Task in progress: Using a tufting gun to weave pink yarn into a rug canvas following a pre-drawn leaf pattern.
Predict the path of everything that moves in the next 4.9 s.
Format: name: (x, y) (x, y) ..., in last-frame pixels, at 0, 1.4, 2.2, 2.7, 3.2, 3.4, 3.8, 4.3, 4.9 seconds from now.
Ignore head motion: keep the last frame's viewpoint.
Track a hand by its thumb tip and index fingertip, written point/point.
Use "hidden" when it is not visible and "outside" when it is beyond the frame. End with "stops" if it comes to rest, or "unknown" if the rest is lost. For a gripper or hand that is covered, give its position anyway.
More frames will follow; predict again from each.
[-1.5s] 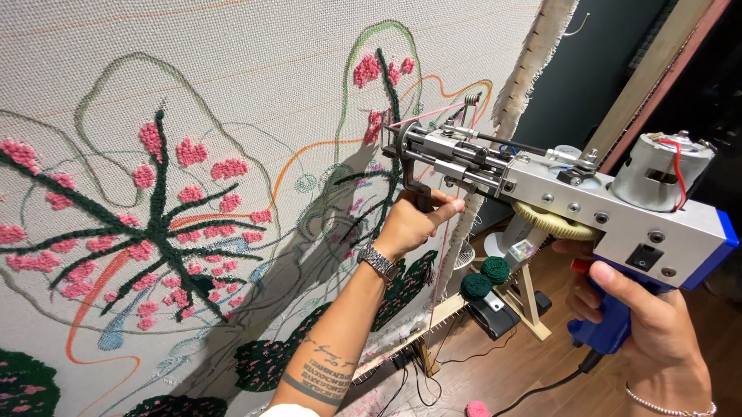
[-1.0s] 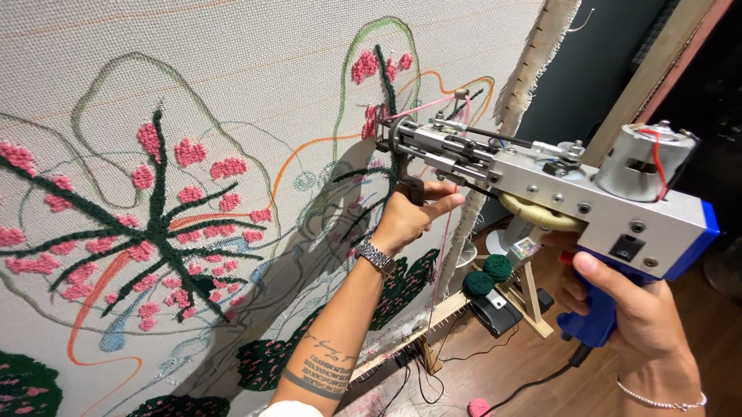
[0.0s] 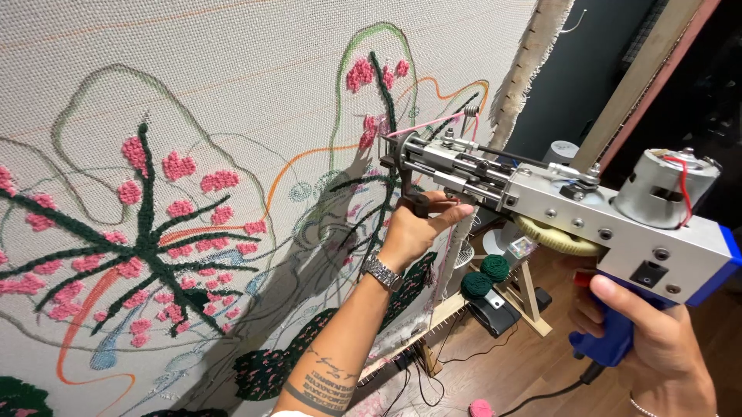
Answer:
silver and blue tufting gun: (568, 213) (532, 203) (532, 190) (553, 193) (586, 214) (580, 214) (575, 210) (589, 220) (576, 205)
left hand: (466, 213)/(457, 207) (439, 198)/(433, 193) (428, 182)/(431, 172) (449, 198)/(439, 190) (476, 213)/(471, 207) (468, 213)/(468, 217) (463, 206)/(470, 211) (475, 211)/(473, 222) (464, 202)/(466, 215)
right hand: (596, 280)/(584, 265) (538, 264)/(531, 262) (538, 251)/(532, 240) (577, 265)/(569, 251) (611, 288)/(597, 273) (608, 290)/(600, 280) (603, 285)/(592, 278) (621, 294)/(610, 278) (603, 278)/(589, 269)

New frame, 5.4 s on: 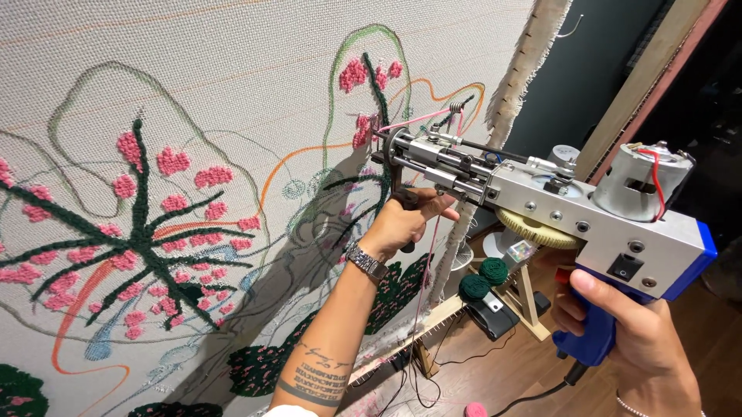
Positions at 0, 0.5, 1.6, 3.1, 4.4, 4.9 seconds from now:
silver and blue tufting gun: (554, 205) (529, 199) (528, 201) (602, 247) (341, 301) (366, 274)
left hand: (449, 199)/(447, 217) (436, 185)/(431, 201) (426, 188)/(433, 190) (479, 236)/(486, 230) (261, 314)/(267, 316) (289, 300)/(297, 288)
right hand: (580, 275)/(568, 268) (537, 266)/(525, 263) (535, 263)/(529, 255) (635, 328)/(615, 307) (390, 156)/(393, 165) (496, 309)/(416, 276)

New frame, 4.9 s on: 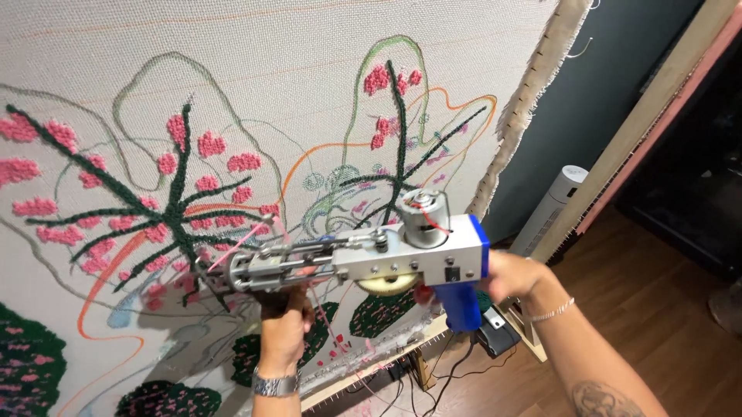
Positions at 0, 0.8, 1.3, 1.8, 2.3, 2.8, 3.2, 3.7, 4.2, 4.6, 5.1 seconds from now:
silver and blue tufting gun: (377, 257) (528, 231) (572, 229) (577, 223) (580, 222) (580, 213) (561, 195) (548, 193) (519, 191) (521, 190) (531, 187)
left hand: (300, 282)/(308, 271) (426, 240)/(426, 246) (457, 244)/(465, 233) (459, 233)/(467, 225) (457, 236)/(472, 227) (466, 229)/(473, 231) (466, 196)/(462, 203) (457, 189)/(458, 194) (436, 178)/(422, 195) (434, 178)/(424, 185) (442, 170)/(431, 186)
right hand: (498, 284)/(424, 259) (572, 284)/(547, 268) (618, 280)/(582, 268) (624, 276)/(571, 273) (628, 273)/(573, 257) (634, 269)/(582, 246) (609, 254)/(577, 228) (591, 253)/(558, 243) (540, 246)/(525, 242) (544, 243)/(528, 240) (552, 241)/(535, 239)

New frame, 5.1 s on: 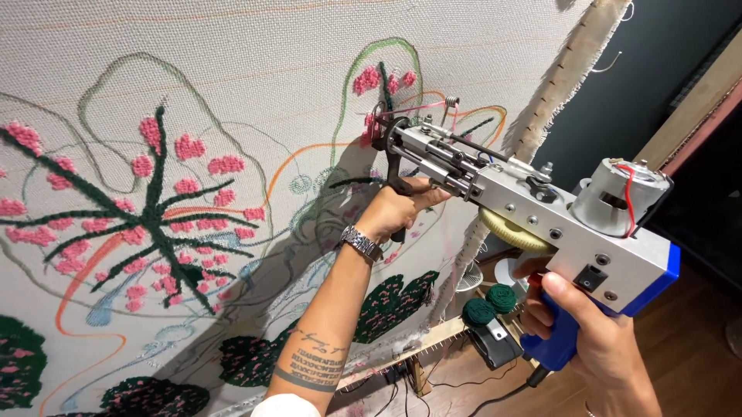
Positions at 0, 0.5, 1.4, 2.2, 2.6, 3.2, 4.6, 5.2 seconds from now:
silver and blue tufting gun: (536, 217) (579, 248) (585, 245) (589, 251) (573, 245) (552, 232) (516, 215) (521, 214)
left hand: (444, 190)/(433, 205) (471, 222)/(473, 231) (392, 190)/(396, 184) (385, 143)/(377, 141) (389, 192)/(387, 190) (457, 225)/(453, 210) (439, 200)/(437, 193) (440, 200)/(435, 196)
right hand: (552, 279)/(535, 273) (613, 321)/(587, 284) (629, 324)/(586, 293) (630, 335)/(581, 294) (614, 325)/(570, 287) (600, 309)/(558, 275) (540, 280)/(531, 274) (544, 280)/(532, 272)

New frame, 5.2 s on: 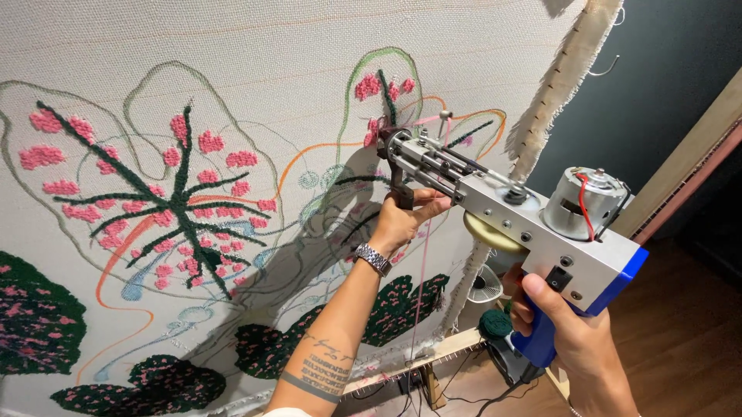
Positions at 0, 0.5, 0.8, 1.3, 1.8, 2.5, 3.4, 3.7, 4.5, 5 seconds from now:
silver and blue tufting gun: (516, 218) (521, 224) (554, 243) (596, 246) (580, 251) (565, 254) (560, 239) (547, 227) (511, 222) (514, 219)
left hand: (442, 205)/(439, 201) (448, 207)/(445, 198) (460, 226)/(456, 219) (399, 166)/(376, 149) (369, 146)/(365, 142) (445, 229)/(446, 212) (463, 225)/(466, 228) (457, 217)/(459, 220) (444, 203)/(442, 206) (448, 202)/(440, 203)
right hand: (530, 278)/(523, 272) (538, 281)/(532, 273) (583, 309)/(569, 295) (649, 330)/(614, 291) (629, 331)/(594, 297) (616, 333)/(570, 293) (620, 306)/(572, 288) (605, 295)/(563, 262) (517, 289)/(517, 274) (520, 287)/(519, 274)

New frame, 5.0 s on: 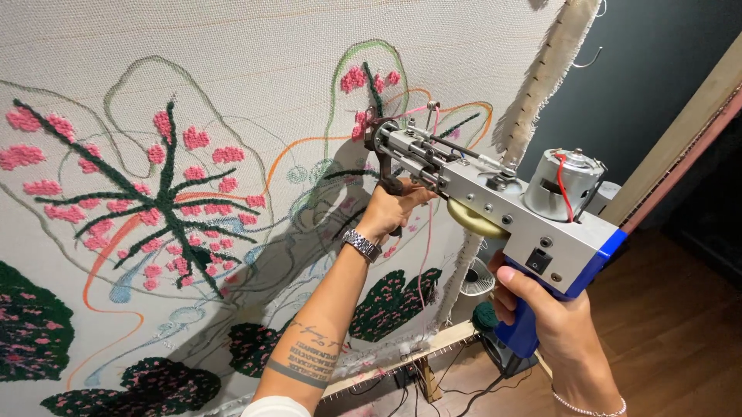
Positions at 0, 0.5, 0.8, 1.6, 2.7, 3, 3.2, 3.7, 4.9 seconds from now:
silver and blue tufting gun: (499, 206) (504, 208) (510, 210) (591, 233) (560, 240) (562, 243) (553, 241) (552, 239) (537, 234)
left hand: (435, 193)/(428, 195) (434, 190)/(427, 197) (435, 193)/(434, 193) (365, 142)/(346, 129) (357, 138)/(351, 133) (349, 142)/(344, 140) (364, 140)/(353, 134) (359, 153)/(350, 156) (427, 228)/(436, 221)
right hand: (504, 271)/(503, 259) (507, 271)/(506, 257) (520, 271)/(514, 258) (602, 306)/(587, 272) (583, 316)/(568, 284) (585, 317)/(570, 283) (582, 320)/(560, 282) (579, 313)/(566, 284) (575, 303)/(543, 272)

